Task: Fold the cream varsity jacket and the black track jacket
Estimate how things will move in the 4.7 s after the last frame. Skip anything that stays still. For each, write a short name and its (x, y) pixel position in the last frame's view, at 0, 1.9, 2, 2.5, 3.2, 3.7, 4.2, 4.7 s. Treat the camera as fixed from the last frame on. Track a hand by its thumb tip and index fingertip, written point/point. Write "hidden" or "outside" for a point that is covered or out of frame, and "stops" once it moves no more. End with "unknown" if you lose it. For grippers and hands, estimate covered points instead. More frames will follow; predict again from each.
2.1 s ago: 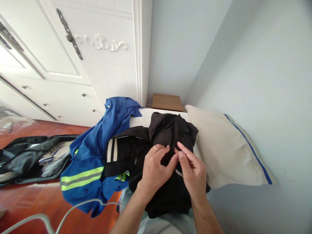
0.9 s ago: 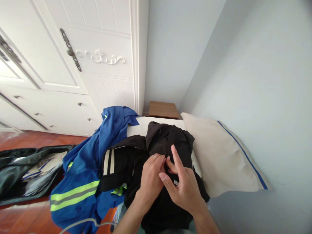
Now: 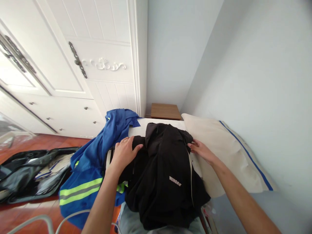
black track jacket with white sleeve stripes: (163, 170) (175, 162) (173, 160) (172, 158) (175, 162) (172, 165) (172, 165) (175, 170)
left hand: (139, 145)/(135, 138) (101, 93)/(96, 95) (116, 108)/(113, 105) (129, 129)/(127, 122) (135, 123)/(135, 118) (159, 151)/(157, 144) (159, 197)/(156, 218) (188, 232)/outside
right hand: (186, 144)/(186, 141) (203, 101)/(204, 105) (195, 113)/(198, 112) (230, 128)/(222, 125) (199, 119)/(192, 115) (179, 147)/(176, 140) (180, 205)/(182, 177) (191, 213)/(185, 191)

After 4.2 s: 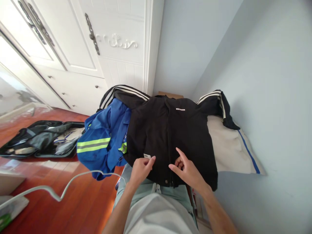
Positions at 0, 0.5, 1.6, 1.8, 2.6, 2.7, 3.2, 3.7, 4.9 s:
black track jacket with white sleeve stripes: (169, 135) (171, 140) (172, 141) (171, 140) (170, 140) (171, 140) (170, 137) (166, 137) (167, 140)
left hand: (154, 158)/(150, 173) (174, 184)/(166, 199) (173, 184)/(174, 193) (173, 182)/(174, 192) (172, 182)/(177, 185) (173, 182)/(178, 180) (164, 171)/(165, 165) (163, 172)/(169, 171) (117, 173)/(113, 168)
right hand: (171, 165)/(176, 149) (179, 172)/(177, 158) (178, 180)/(172, 175) (178, 179)/(173, 173) (175, 177)/(179, 162) (176, 175)/(180, 160) (177, 175)/(179, 164) (177, 175)/(173, 168) (179, 174)/(177, 169)

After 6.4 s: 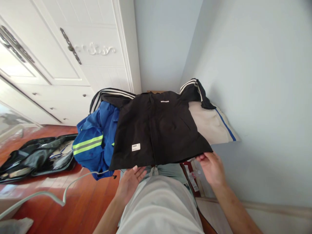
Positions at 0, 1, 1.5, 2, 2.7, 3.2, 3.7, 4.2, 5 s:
black track jacket with white sleeve stripes: (155, 127) (154, 128) (154, 133) (154, 132) (153, 124) (154, 122) (154, 121) (153, 120) (154, 123)
left hand: (138, 166)/(138, 165) (118, 164)/(117, 161) unknown
right hand: (203, 152)/(204, 156) (201, 152)/(201, 152) (208, 160)/(210, 160) (195, 128)/(196, 125) (179, 90)/(173, 88) (187, 95)/(186, 94) (191, 93)/(193, 94) (187, 90)/(189, 90) (158, 99)/(158, 98)

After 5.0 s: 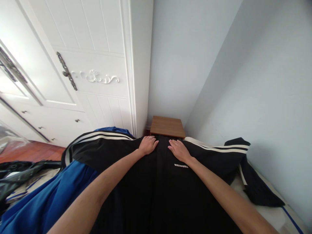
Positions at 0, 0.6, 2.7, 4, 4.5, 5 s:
black track jacket with white sleeve stripes: (158, 192) (158, 192) (162, 198) (167, 233) (168, 196) (170, 196)
left hand: (159, 141)/(156, 141) (161, 176)/(163, 162) (167, 228)/(169, 197) (181, 186)/(179, 182) (214, 152)/(208, 142) (212, 148)/(204, 141)
right hand: (169, 146)/(168, 141) (170, 146)/(169, 142) outside outside (230, 185)/(224, 170) (236, 183)/(230, 181)

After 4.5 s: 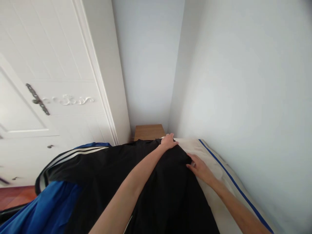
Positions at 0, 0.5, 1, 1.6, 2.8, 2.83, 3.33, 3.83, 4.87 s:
black track jacket with white sleeve stripes: (149, 190) (150, 189) (148, 195) (147, 209) (147, 209) (147, 209) (136, 206) (130, 209) (146, 206)
left hand: (178, 143)/(174, 137) (177, 141)/(172, 138) (171, 132)/(170, 135) (163, 228)/(157, 201) outside outside outside outside outside
right hand: (188, 163)/(185, 154) (191, 161)/(188, 161) (197, 159)/(191, 152) (170, 159)/(170, 153) (163, 146)/(167, 143) (162, 146)/(166, 143) (47, 175)/(38, 163) (33, 169)/(30, 171) (139, 227)/(142, 207)

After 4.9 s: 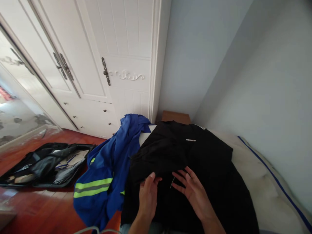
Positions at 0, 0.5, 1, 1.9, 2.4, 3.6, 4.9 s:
black track jacket with white sleeve stripes: (178, 169) (180, 169) (181, 169) (180, 171) (178, 166) (177, 164) (185, 170)
left hand: (152, 172)/(155, 173) (198, 198)/(205, 207) (173, 167)/(179, 149) (152, 143)/(147, 138) (143, 142)/(141, 140) (138, 137)/(137, 139) (156, 148)/(153, 145)
right hand: (189, 173)/(185, 165) (209, 191)/(213, 175) unknown

